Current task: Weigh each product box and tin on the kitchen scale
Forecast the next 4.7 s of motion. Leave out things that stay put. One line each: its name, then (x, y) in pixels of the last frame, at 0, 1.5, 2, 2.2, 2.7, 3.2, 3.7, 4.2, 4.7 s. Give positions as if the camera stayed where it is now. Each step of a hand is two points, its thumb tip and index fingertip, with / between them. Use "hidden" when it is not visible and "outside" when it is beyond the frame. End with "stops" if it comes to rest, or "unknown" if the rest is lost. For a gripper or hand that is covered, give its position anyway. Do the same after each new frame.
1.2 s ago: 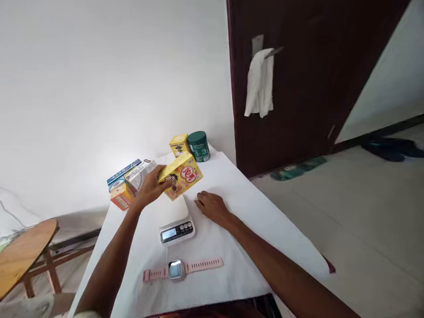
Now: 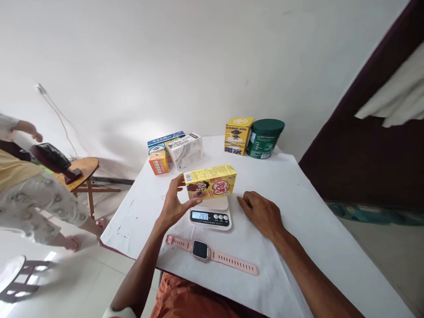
yellow Chupa Chups box: (210, 182) (166, 168) stops
tall yellow WATER box: (238, 136) (238, 136) (238, 136) (238, 136) (241, 132) (238, 135) (222, 141) (210, 174) (208, 175)
left hand: (200, 199)/(186, 174) (160, 174)/(154, 169) (215, 157)/(208, 137) (241, 145)/(228, 125) (254, 133)/(239, 113) (239, 137)/(232, 119) (218, 145)/(215, 119) (205, 182)/(203, 151) (168, 188)/(163, 175)

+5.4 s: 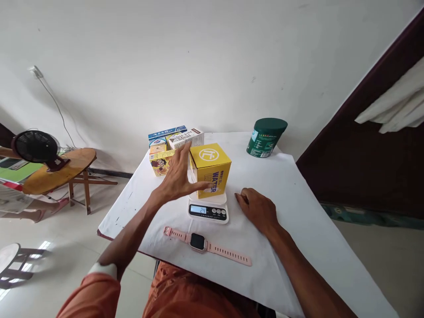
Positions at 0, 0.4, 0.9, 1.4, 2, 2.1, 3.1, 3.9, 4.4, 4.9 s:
tall yellow WATER box: (210, 170) (217, 153) (204, 147) (198, 148) stops
green round tin: (266, 138) (266, 138) (266, 138) (266, 138) (266, 138) (268, 134) (208, 168) (206, 171) (205, 172) (164, 175)
left hand: (211, 186)/(195, 141) (217, 155)/(214, 129) (204, 148)/(202, 131) (218, 143)/(216, 118) (290, 134)/(271, 111) (286, 134)/(272, 112) (216, 172)/(211, 136) (184, 180)/(174, 164) (217, 181)/(194, 151) (176, 180)/(156, 164)
right hand: (238, 195)/(244, 203) (239, 194)/(243, 203) (238, 193)/(242, 201) (240, 192)/(240, 198) (239, 194)/(237, 196) (239, 194)/(237, 196) (239, 194)/(240, 200) (238, 195)/(241, 202) (238, 195)/(244, 204) (236, 197)/(247, 206)

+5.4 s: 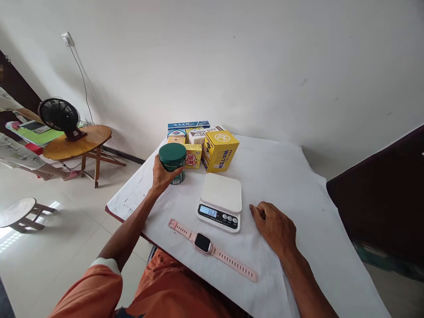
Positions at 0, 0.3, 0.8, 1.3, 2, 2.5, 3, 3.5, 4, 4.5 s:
tall yellow WATER box: (219, 150) (219, 150) (219, 150) (219, 150) (217, 150) (221, 150) (234, 165) (230, 174) (236, 175) (236, 175)
left hand: (182, 167)/(165, 153) (182, 167)/(166, 151) (206, 172)/(211, 167) (201, 174)/(206, 176) stops
right hand: (251, 205)/(262, 218) (252, 205)/(261, 218) (252, 209)/(259, 221) (259, 221)/(268, 236) (206, 149)/(237, 131) (215, 148)/(239, 133) (233, 166)/(255, 143) (229, 179)/(241, 153) (271, 170)/(264, 161) (250, 191)/(253, 195)

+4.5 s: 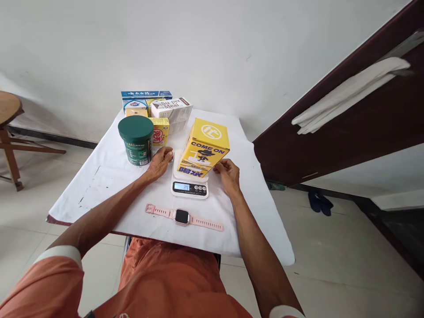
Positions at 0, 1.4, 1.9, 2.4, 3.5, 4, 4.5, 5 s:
tall yellow WATER box: (204, 149) (230, 114) stops
green round tin: (136, 140) (136, 140) (136, 140) (140, 135) (203, 149) (202, 149) (202, 148) (227, 139)
right hand: (215, 162)/(216, 164) (220, 120)/(237, 114) (149, 142)/(158, 98) (133, 143)/(143, 103) (214, 146)/(223, 119) (219, 158)/(218, 161) (207, 165)/(220, 140) (215, 150)/(230, 132)

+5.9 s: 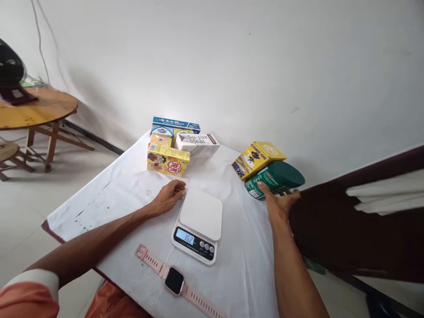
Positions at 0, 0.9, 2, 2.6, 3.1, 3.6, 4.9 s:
yellow Chupa Chups box: (168, 162) (161, 164) (214, 202) (211, 202) (241, 167) hidden (238, 159)
white Super Meal box: (197, 148) (197, 148) (197, 148) (197, 148) (197, 148) (197, 148) (217, 185)

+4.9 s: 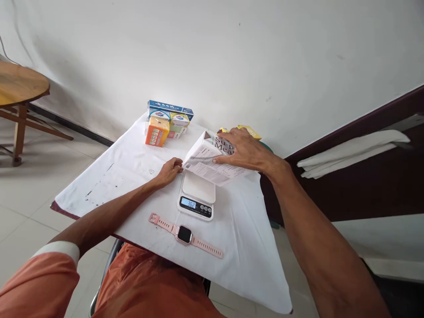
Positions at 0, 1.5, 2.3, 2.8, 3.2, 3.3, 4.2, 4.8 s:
white Super Meal box: (215, 159) (211, 169) (231, 171) (253, 169) (248, 166) stops
small orange box: (157, 132) (157, 132) (157, 132) (157, 132) (157, 132) (157, 132) (160, 137) (215, 172)
left hand: (178, 169)/(183, 164) (182, 167)/(183, 163) (182, 166)/(181, 162) (182, 166)/(181, 162) (184, 167)/(182, 162) (184, 157)/(180, 144) (167, 143)/(149, 126) (217, 183)/(213, 159)
right hand: (211, 160)/(212, 140) (237, 193)/(232, 196) (238, 187)/(237, 181) (254, 182)/(257, 176) (245, 178)/(256, 174) (247, 185)/(253, 185) (243, 189)/(242, 188) (242, 189)/(239, 192)

